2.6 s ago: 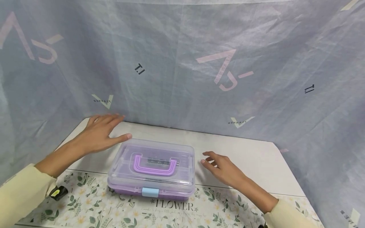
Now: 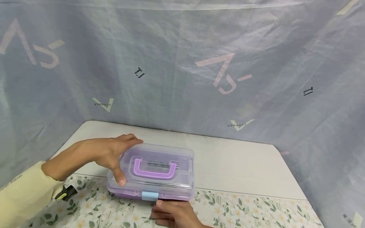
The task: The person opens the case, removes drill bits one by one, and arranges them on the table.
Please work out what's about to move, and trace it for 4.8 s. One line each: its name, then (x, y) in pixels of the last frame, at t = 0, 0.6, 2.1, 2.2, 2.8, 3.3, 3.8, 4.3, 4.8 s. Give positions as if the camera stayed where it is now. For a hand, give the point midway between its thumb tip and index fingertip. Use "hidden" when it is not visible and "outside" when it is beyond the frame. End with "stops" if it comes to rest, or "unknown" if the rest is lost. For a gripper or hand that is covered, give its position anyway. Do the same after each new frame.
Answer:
left hand: (136, 161) (136, 161) (134, 159) (132, 159) (118, 161) (118, 163) (119, 159) (121, 150) (121, 143)
right hand: (156, 205) (154, 200) (169, 210) (173, 209) (197, 176) (195, 179) (195, 175) (196, 167) (196, 160)

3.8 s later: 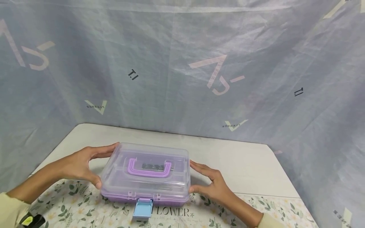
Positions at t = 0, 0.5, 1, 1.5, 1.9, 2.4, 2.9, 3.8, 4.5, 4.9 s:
purple case with clear lid: (147, 175) (147, 172) (148, 171) (147, 170) (148, 168) (148, 168) (148, 168) (149, 164) stops
left hand: (113, 162) (115, 153) (115, 146) (114, 138) (116, 137) (113, 140) (110, 144) (114, 135) (123, 126) (126, 128)
right hand: (190, 177) (191, 168) (191, 161) (193, 152) (195, 148) (193, 154) (193, 154) (193, 143) (192, 131) (190, 131)

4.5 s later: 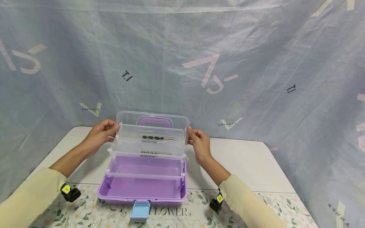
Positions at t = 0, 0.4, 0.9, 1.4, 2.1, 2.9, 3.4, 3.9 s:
left hand: (119, 128) (121, 129) (121, 132) (123, 138) (123, 140) (120, 143) (113, 152) (117, 169)
right hand: (188, 131) (185, 131) (184, 135) (184, 141) stops

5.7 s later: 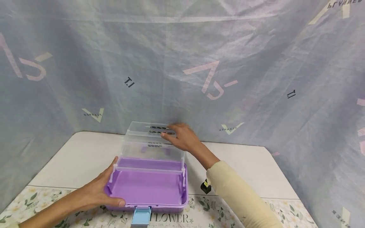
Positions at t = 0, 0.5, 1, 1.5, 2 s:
right hand: (165, 131) (172, 129) (169, 130) (171, 130) (175, 127)

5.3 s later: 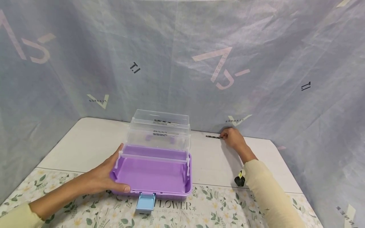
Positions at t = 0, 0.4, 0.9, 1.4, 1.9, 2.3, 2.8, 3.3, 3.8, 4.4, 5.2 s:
black and silver drill bit: (167, 122) (167, 122) (167, 122) (167, 122) (167, 122) (167, 122) (168, 121) (170, 117) (178, 115) (190, 117) (210, 130)
right hand: (223, 137) (216, 130) (201, 120) (183, 118) (180, 122) (177, 121) (178, 120) (180, 117) (188, 116) (200, 119) (219, 130)

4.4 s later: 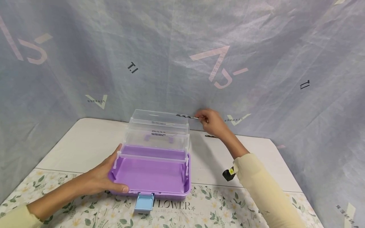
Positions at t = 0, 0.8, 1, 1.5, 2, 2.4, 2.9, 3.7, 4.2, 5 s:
black and silver drill bit: (189, 117) (209, 129) (213, 134) (217, 141) (218, 141) (218, 140) (218, 140) (215, 140) (215, 140) hidden
right hand: (198, 118) (218, 130) (221, 135) (226, 142) (225, 142) (225, 142) (226, 139) (211, 127) (199, 120) (178, 118)

